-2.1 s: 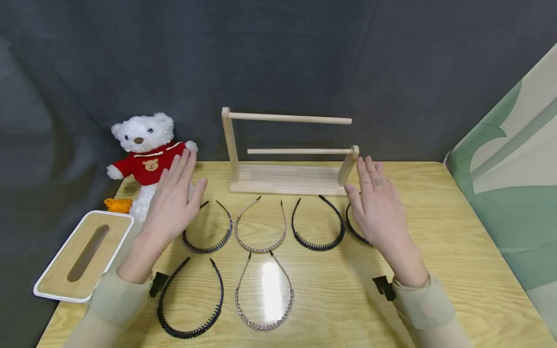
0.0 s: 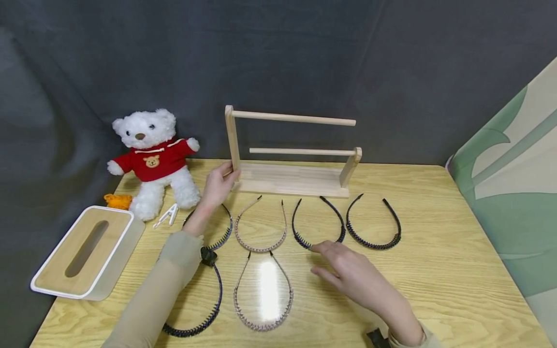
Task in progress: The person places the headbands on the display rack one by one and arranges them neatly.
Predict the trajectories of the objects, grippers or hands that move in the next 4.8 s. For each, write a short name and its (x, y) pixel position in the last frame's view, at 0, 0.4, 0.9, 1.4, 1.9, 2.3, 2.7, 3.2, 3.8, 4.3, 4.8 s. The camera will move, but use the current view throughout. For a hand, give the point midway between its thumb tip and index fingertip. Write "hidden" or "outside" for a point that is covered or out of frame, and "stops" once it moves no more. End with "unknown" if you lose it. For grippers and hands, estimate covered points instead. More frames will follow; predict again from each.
pink toothed headband: (263, 295) (261, 296) (255, 301) (257, 302) (257, 303) (255, 299) (260, 291) (266, 289) (269, 295) (267, 298) (278, 265)
right hand: (318, 257) (294, 304) (281, 323) (281, 326) (280, 328) (278, 320) (279, 306) (275, 315) (267, 325) (271, 324) (298, 278)

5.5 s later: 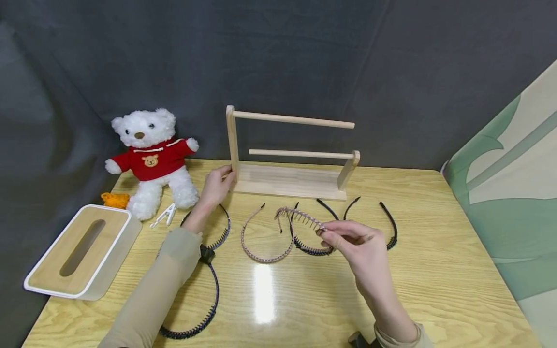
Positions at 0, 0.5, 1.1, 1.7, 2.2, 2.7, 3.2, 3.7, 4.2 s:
pink toothed headband: (302, 224) (330, 194) (348, 169) (362, 147) (378, 133) (374, 126) (379, 124) (362, 120) (340, 120)
right hand: (328, 232) (349, 197) (372, 169) (388, 148) (404, 131) (399, 122) (402, 119) (382, 115) (358, 114)

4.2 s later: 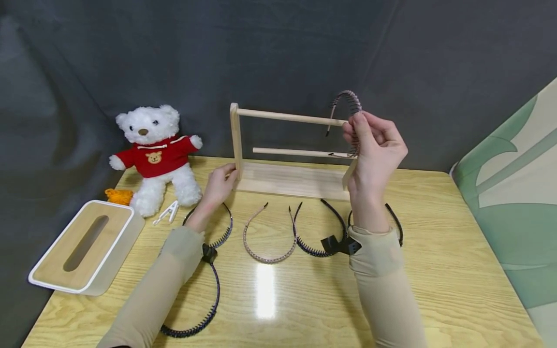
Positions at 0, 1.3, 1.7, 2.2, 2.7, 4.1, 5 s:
pink toothed headband: (346, 119) (297, 117) (285, 117) (264, 116) (252, 119) (244, 126) (243, 127)
right hand: (365, 112) (311, 109) (298, 108) (275, 108) (260, 113) (250, 122) (260, 123)

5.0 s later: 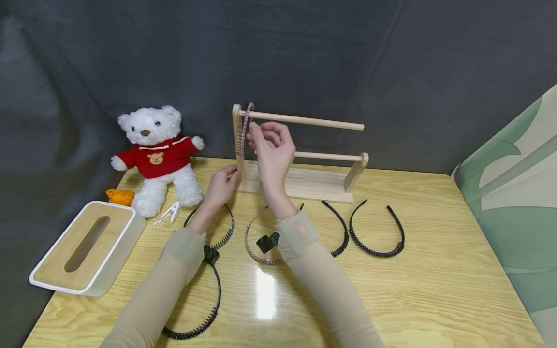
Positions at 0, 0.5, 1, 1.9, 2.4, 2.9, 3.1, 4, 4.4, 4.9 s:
right hand: (262, 124) (251, 142) (221, 196) (197, 333) (205, 341) (211, 338) (216, 333) (215, 335) (214, 328) (208, 328)

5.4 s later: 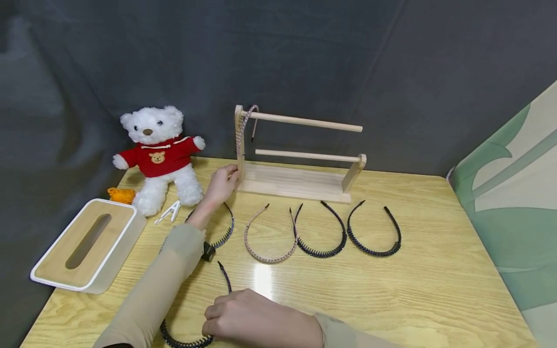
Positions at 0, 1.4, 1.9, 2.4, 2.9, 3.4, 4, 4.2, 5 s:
black toothed headband: (196, 309) (235, 263) (243, 246) (252, 219) (260, 195) (269, 171) (272, 156) (274, 149) (279, 122)
right hand: (223, 332) (256, 288) (261, 271) (269, 245) (279, 223) (286, 200) (286, 181) (287, 175) (290, 144)

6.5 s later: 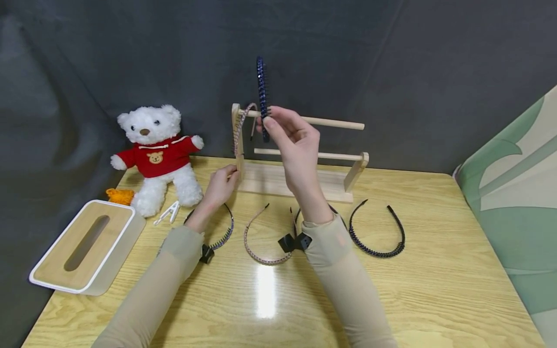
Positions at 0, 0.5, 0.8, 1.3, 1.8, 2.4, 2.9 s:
black toothed headband: (263, 99) (262, 104) (261, 108) (259, 115) (259, 119) (259, 121) (260, 128)
right hand: (271, 116) (269, 117) (269, 118) (267, 123) (266, 127) stops

